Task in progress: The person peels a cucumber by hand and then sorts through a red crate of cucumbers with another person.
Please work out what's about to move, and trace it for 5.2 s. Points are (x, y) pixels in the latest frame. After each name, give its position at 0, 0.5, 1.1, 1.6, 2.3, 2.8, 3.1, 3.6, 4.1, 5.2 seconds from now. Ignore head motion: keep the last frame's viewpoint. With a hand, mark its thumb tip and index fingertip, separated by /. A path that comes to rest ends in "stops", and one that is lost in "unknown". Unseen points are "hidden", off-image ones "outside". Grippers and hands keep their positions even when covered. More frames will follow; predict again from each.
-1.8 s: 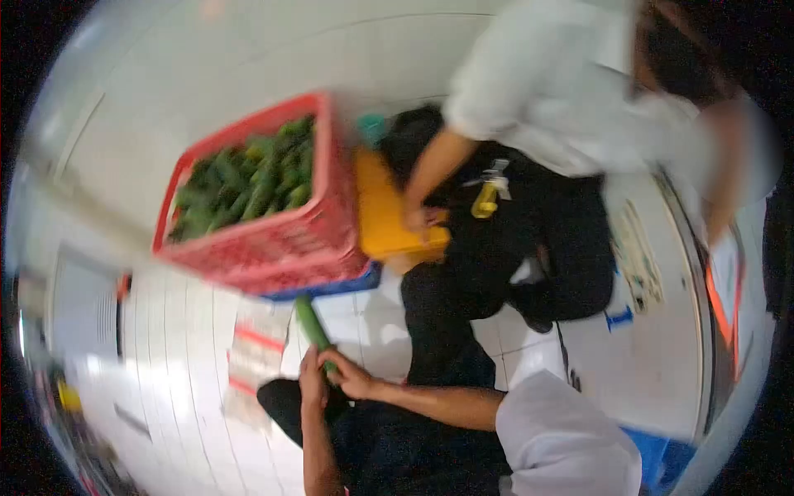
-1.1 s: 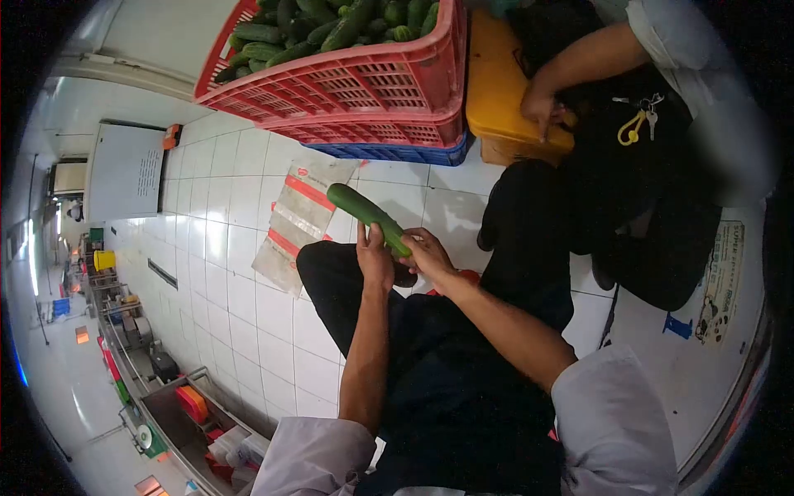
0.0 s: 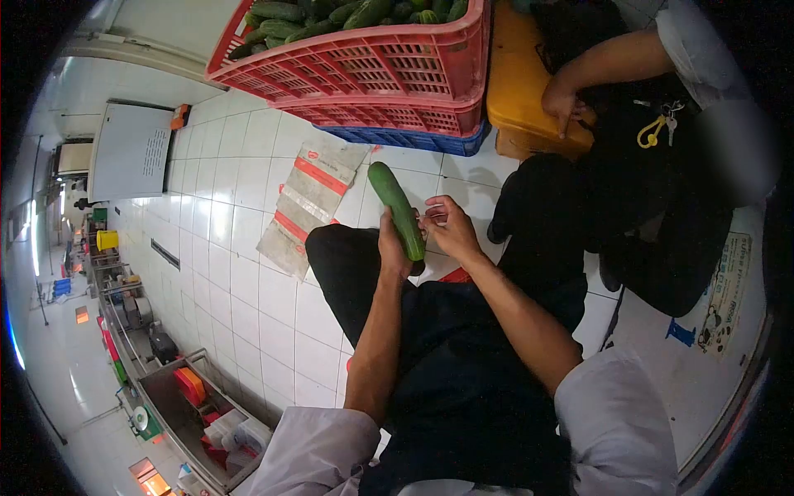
green cucumber: (399, 208) (386, 210) (384, 212) (389, 216) (389, 210) (389, 208) (388, 206) (406, 205) (401, 207) (416, 210)
left hand: (386, 209)/(413, 209) (372, 210)/(399, 208) (371, 212)/(397, 208) (377, 213)/(398, 209) (384, 210)/(396, 208) (384, 208)/(393, 205) (384, 206)/(393, 204) (402, 208)/(408, 202) (393, 207)/(408, 204) (400, 207)/(420, 209)
right hand: (420, 221)/(428, 206) (419, 236)/(421, 228) (418, 243)/(420, 234) (420, 245)/(425, 237) (420, 249)/(426, 243) (419, 248)/(424, 242) (418, 247)/(424, 241) (422, 233)/(428, 228) stops

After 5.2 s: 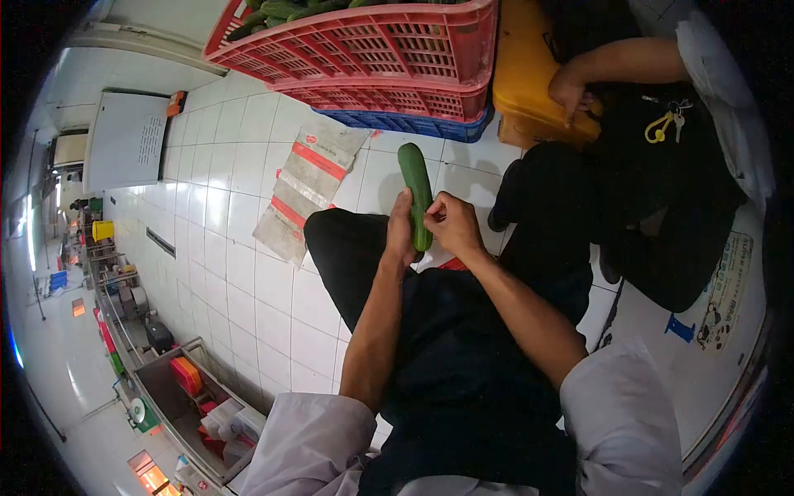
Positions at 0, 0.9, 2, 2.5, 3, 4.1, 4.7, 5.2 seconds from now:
green cucumber: (419, 195) (431, 203) (437, 212) (434, 210) (438, 190) (405, 212) (452, 206) (440, 202)
left hand: (403, 192)/(423, 194) (421, 199)/(437, 209) (427, 207)/(441, 213) (424, 207)/(433, 202) (439, 211)/(429, 192) (420, 204)/(420, 203) (426, 203)/(438, 210) (421, 203)/(431, 202)
right hand: (426, 219)/(434, 214) (438, 209)/(446, 206) (441, 190)/(444, 177) (437, 204)/(441, 173) (440, 193)/(443, 169) (438, 219)/(437, 233) (437, 210)/(438, 215) (428, 205)/(427, 208)

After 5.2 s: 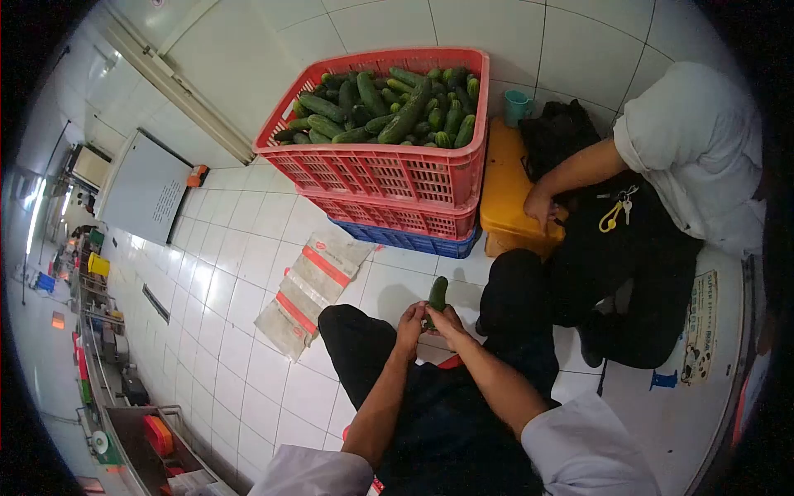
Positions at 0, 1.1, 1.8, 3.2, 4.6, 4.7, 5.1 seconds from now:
green cucumber: (435, 303) (451, 208) (451, 213) (428, 276) (472, 216) (475, 214) (473, 203)
left hand: (421, 303)/(428, 303) (441, 315)/(444, 318) (445, 323)/(451, 319) (417, 308)/(419, 307) (431, 314)/(435, 314) stops
right hand: (426, 304)/(425, 308) (458, 247)/(466, 215) (457, 235)/(470, 211) (428, 299)/(426, 300) (449, 247)/(452, 243) (452, 244)/(455, 245) (453, 254)/(459, 254)

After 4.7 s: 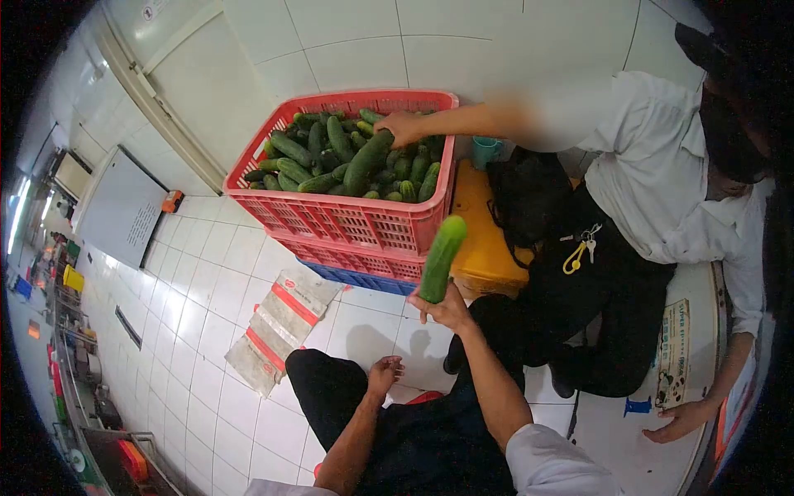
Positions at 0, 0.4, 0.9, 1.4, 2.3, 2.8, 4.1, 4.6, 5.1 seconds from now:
green cucumber: (440, 259) (438, 249) (377, 220) (300, 322) (353, 368) (405, 375) (385, 390) (365, 378) (376, 381)
left hand: (396, 359)/(400, 359) (396, 361)/(401, 360) (400, 362)/(403, 361) (280, 301)/(283, 300) (347, 362)/(337, 360) (397, 380)/(393, 372) (392, 404)/(389, 397) (368, 374)/(372, 378) (378, 377)/(372, 384)
right hand: (412, 299)/(415, 298) (412, 311)/(418, 310) (384, 370)/(362, 360) (420, 367)/(422, 356) (474, 322)/(472, 316) (505, 335)/(508, 312) (446, 284)/(450, 257) (392, 397)/(390, 375) (483, 288)/(481, 265)

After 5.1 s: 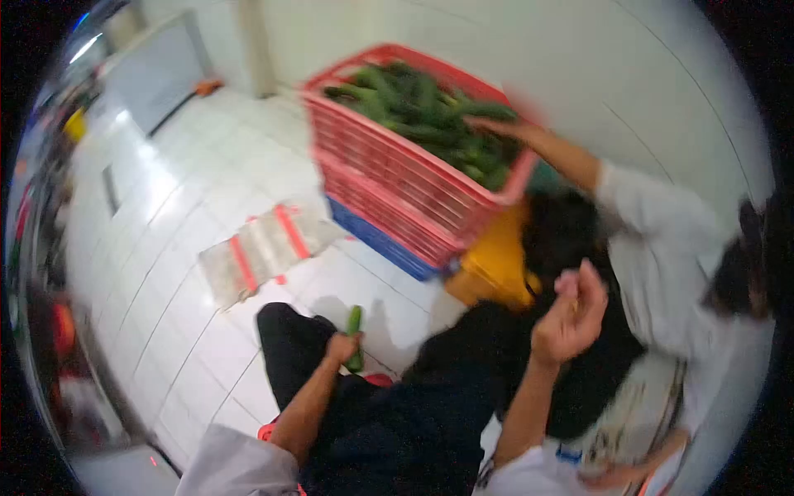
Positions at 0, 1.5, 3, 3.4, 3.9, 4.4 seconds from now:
green cucumber: (354, 337) (375, 351) (364, 347) (371, 354) stops
left hand: (360, 334)/(348, 339) (383, 362)/(377, 351) (375, 358)/(366, 341) (370, 359)/(365, 348) (363, 364)/(369, 357) (364, 365)/(372, 354)
right hand: (575, 283)/(578, 266) (389, 347)/(400, 330) (464, 242)/(504, 219) (509, 229)/(511, 221) (500, 233)/(510, 213) (419, 280)/(412, 270)

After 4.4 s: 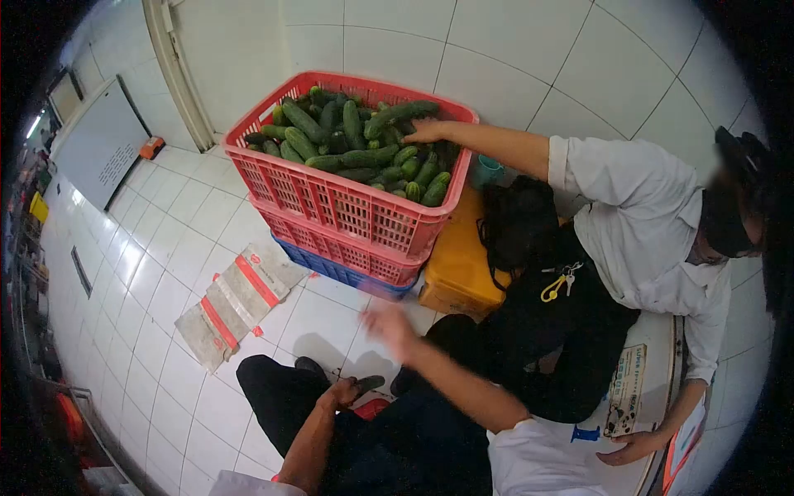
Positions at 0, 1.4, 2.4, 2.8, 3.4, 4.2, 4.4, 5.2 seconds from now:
green cucumber: (360, 387) (445, 228) (435, 258) (387, 275) (421, 268) (365, 345) (347, 310) (369, 369)
left hand: (352, 400)/(358, 387) (329, 351)/(334, 349) (335, 354)/(338, 353) (324, 351)/(329, 349) (326, 349)/(331, 347) (346, 364)/(344, 361) (350, 369)/(350, 369) (333, 350)/(334, 348)
right hand: (371, 315)/(363, 305) (424, 263)/(444, 244) (423, 299)/(447, 273) (397, 305)/(413, 281) (416, 305)/(424, 291) (358, 360)/(364, 345) (384, 361)/(405, 325) (364, 385)/(367, 362)

